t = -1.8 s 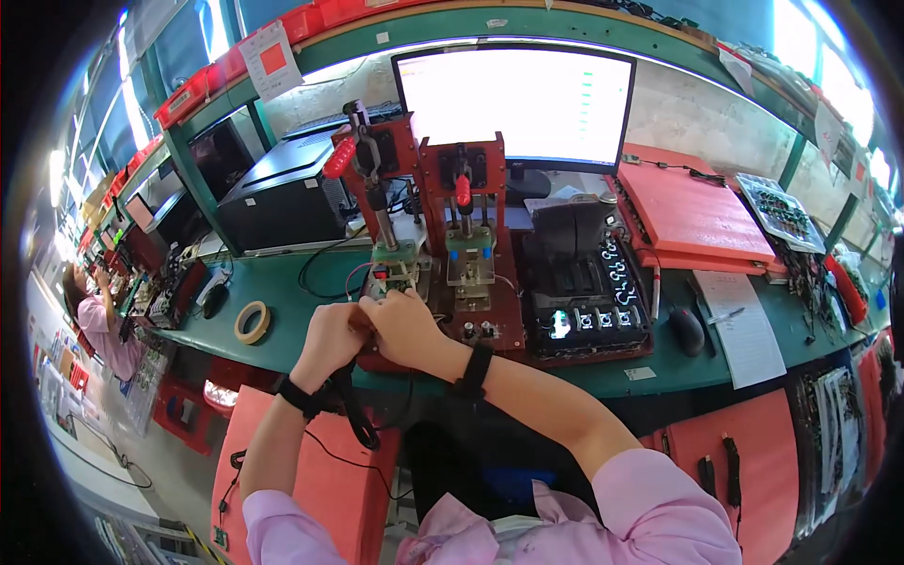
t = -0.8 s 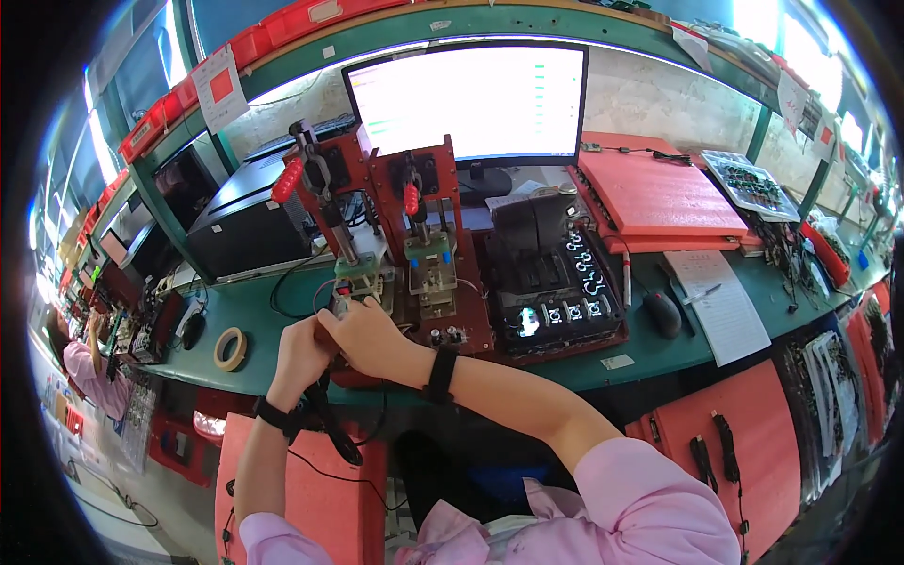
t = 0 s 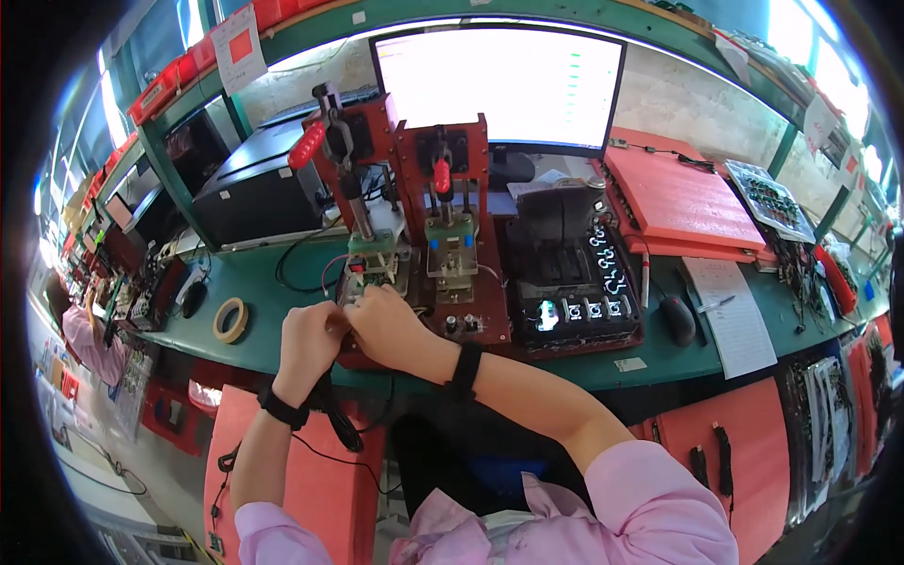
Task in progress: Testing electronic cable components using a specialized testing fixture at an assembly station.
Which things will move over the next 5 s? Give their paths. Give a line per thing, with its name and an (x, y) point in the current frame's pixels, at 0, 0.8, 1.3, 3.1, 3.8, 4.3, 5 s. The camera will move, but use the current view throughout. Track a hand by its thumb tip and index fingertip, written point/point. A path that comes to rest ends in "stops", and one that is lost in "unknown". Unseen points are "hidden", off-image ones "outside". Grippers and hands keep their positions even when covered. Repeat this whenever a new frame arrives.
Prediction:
black coiled USB cable with green circuit board: (333, 410) (311, 366) (314, 363) (314, 364) (335, 393) (353, 400) (355, 402)
left hand: (342, 324)/(339, 320) (396, 378)/(376, 360) (384, 383)/(369, 361) (392, 402)/(383, 363) (306, 331)/(312, 329) (338, 312)/(341, 318) (335, 313)/(340, 320)
right hand: (358, 335)/(353, 321) (403, 324)/(391, 317) (407, 353)/(389, 342) (430, 370)/(403, 346) (446, 365)/(426, 338) (463, 325)/(453, 318) (460, 322)/(456, 321)

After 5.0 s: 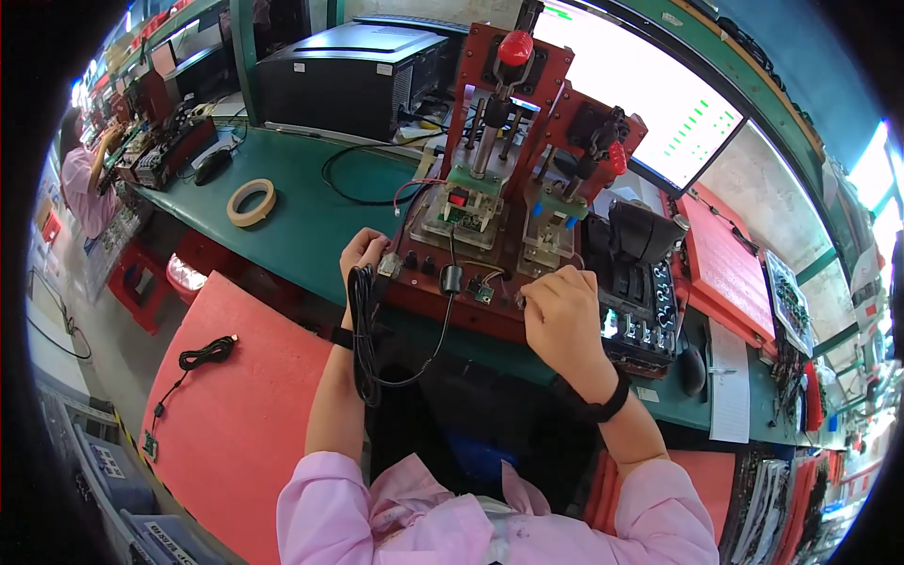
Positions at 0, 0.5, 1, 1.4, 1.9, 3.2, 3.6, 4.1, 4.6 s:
black coiled USB cable with green circuit board: (364, 339) (365, 339) (364, 338) (363, 339) (359, 335) (336, 333) (333, 329) stops
left hand: (383, 236)/(385, 245) (381, 238)/(383, 247) (381, 240)/(381, 249) (380, 241)/(381, 252) (379, 239)/(379, 250) (370, 244)/(376, 248) (365, 242)/(369, 246) (363, 254)/(369, 242) (353, 255)/(363, 233)
right hand: (532, 297)/(529, 295) (548, 307)/(544, 300) (556, 308)/(552, 303) (554, 304)/(551, 296) (479, 315)/(471, 284) (588, 308)/(593, 305) (588, 320)/(587, 306) (587, 305)/(588, 304) (627, 322)/(629, 317)

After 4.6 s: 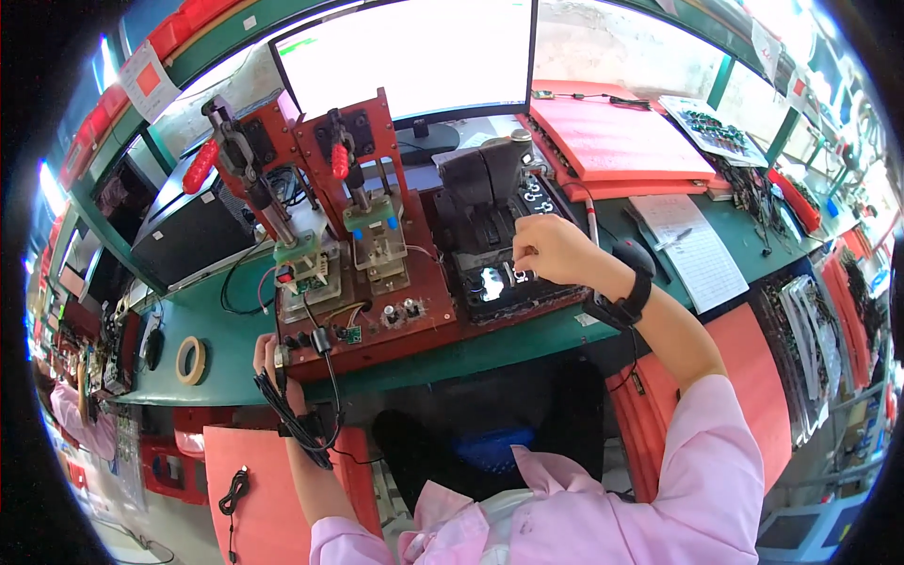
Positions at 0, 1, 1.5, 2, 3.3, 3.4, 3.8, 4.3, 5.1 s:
right hand: (522, 267)/(522, 261) (569, 265)/(565, 258) (563, 234)/(567, 230) (561, 230)/(557, 224) (552, 205)/(551, 202) (551, 202)/(552, 199) (535, 190)/(536, 188) (532, 187)/(534, 191) (462, 234)/(469, 196)

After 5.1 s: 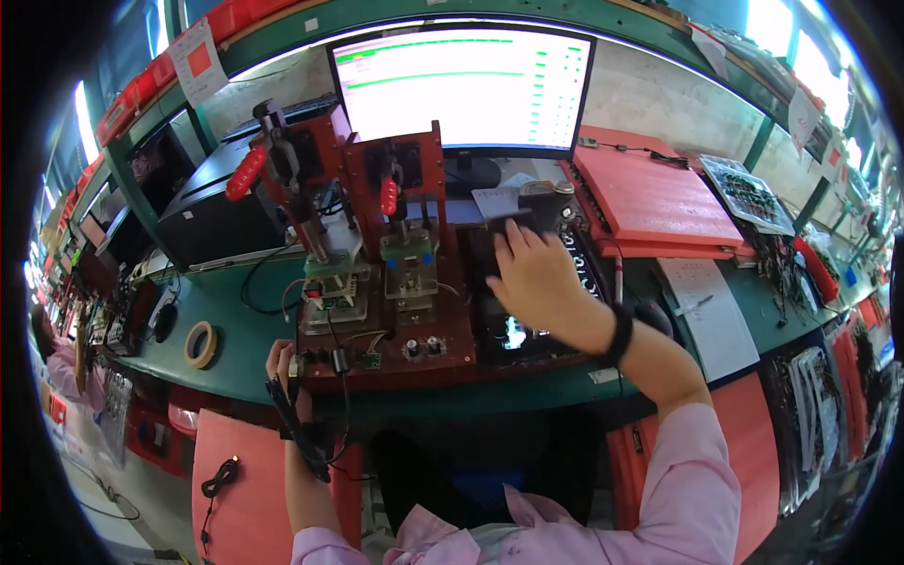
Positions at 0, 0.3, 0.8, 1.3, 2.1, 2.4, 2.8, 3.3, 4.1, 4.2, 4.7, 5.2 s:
black throttle controller lever: (527, 230) (525, 216) (523, 227) (518, 212) (518, 208) (518, 208) (518, 206) (519, 206) (520, 206) (517, 206) (518, 211) (522, 220)
right hand: (494, 277)/(506, 240) (504, 205)/(520, 184) (501, 256)/(511, 203) (471, 197)/(495, 207) (469, 195)/(489, 191) (470, 199)/(492, 202) (466, 211)/(489, 207) (467, 203)/(486, 202) (472, 202)/(490, 203) (469, 201)/(488, 202) (474, 203)/(492, 204) (645, 335)/(654, 309)

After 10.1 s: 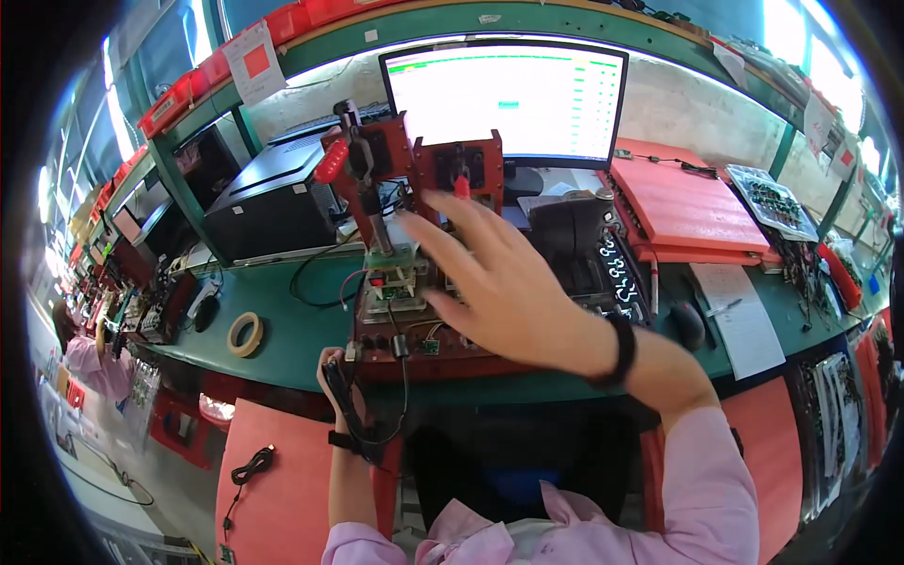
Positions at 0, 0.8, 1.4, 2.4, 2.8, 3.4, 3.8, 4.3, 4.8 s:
black coiled USB cable with green circuit board: (349, 410) (357, 429) (392, 462) (516, 473) (646, 455) (753, 451) (744, 446) (758, 445) (758, 445)
red-handled toggle clamp lever: (332, 160) (370, 71) (372, 73) hidden hidden hidden hidden hidden hidden
left hand: (327, 354)/(338, 357) (338, 409)/(350, 412) (375, 467)/(375, 459) (457, 457)/(461, 447) (646, 429)/(649, 417) (764, 429)/(765, 425) (753, 421)/(752, 419) (732, 408)/(732, 401) (517, 425)/(517, 430)
right hand: (442, 290)/(416, 219) (359, 78)/(360, 70) (405, 297)/(397, 280) (646, 391)/(652, 356) (764, 490)/(782, 470) outside/(762, 564) (749, 557)/(757, 558) (752, 553)/(761, 548) (644, 476)/(645, 463)

